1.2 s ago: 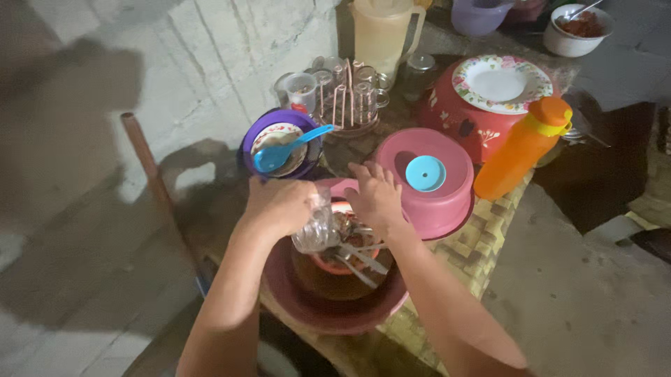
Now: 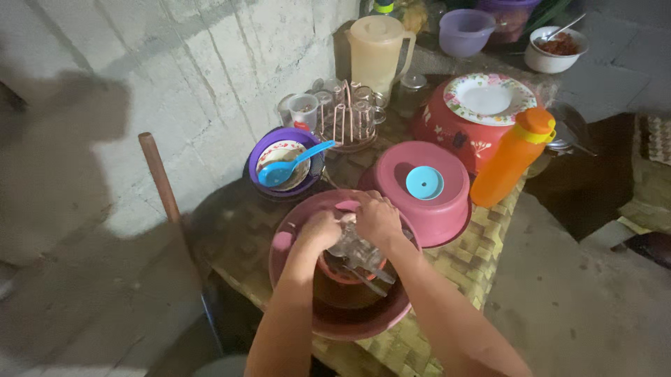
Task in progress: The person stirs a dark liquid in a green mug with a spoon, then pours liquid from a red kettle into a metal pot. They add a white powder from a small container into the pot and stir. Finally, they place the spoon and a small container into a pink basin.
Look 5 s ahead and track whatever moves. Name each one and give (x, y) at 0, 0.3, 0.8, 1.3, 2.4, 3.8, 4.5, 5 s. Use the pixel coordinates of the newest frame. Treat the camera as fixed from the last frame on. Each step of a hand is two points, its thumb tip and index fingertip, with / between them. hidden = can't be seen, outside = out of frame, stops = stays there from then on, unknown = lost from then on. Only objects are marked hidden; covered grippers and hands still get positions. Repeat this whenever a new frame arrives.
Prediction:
purple bowl stack with floral dish and blue ladle: (285, 162) (285, 162) (291, 170) (293, 168) (276, 180) (269, 175) stops
frosted plastic cup with red logo: (303, 112) (303, 112) (303, 112) (303, 112) (303, 112) (303, 112) (327, 104) (367, 169)
small clear cup: hidden hidden hidden hidden (313, 140) (313, 140) (325, 140) (306, 201)
left hand: (339, 218)/(339, 216) (272, 196)/(270, 193) (284, 210)/(285, 211) (289, 205)/(291, 203) (270, 227)/(262, 226) (345, 149)/(336, 150) (329, 146)/(332, 151) (286, 198)/(279, 199)
right hand: (360, 210)/(352, 193) (358, 208)/(348, 192) (358, 208)/(351, 190) (351, 207)/(347, 192) (347, 207)/(342, 193) (367, 190)/(367, 162) (379, 180)/(383, 148) (334, 180)/(343, 138)

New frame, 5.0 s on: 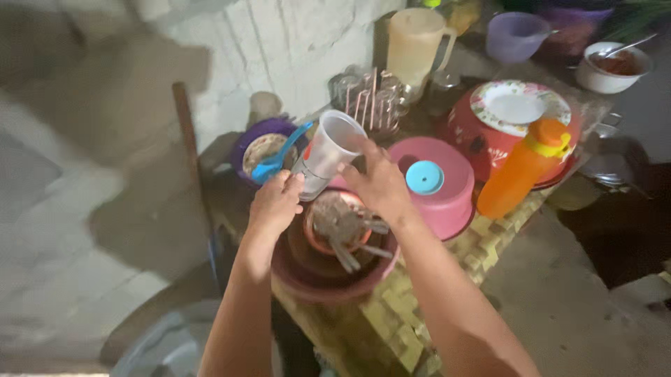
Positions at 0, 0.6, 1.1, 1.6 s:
frosted plastic cup with red logo: (331, 148) (309, 272) (292, 259) (285, 275)
small clear cup: (309, 179) (274, 216) (292, 206) (296, 231)
left hand: (299, 177)/(294, 177) (278, 217)/(271, 213) (293, 216)/(292, 212) (280, 209)/(271, 202)
right hand: (341, 167)/(357, 130) (346, 211)/(356, 204) (327, 247)/(328, 229) (317, 238)/(314, 209)

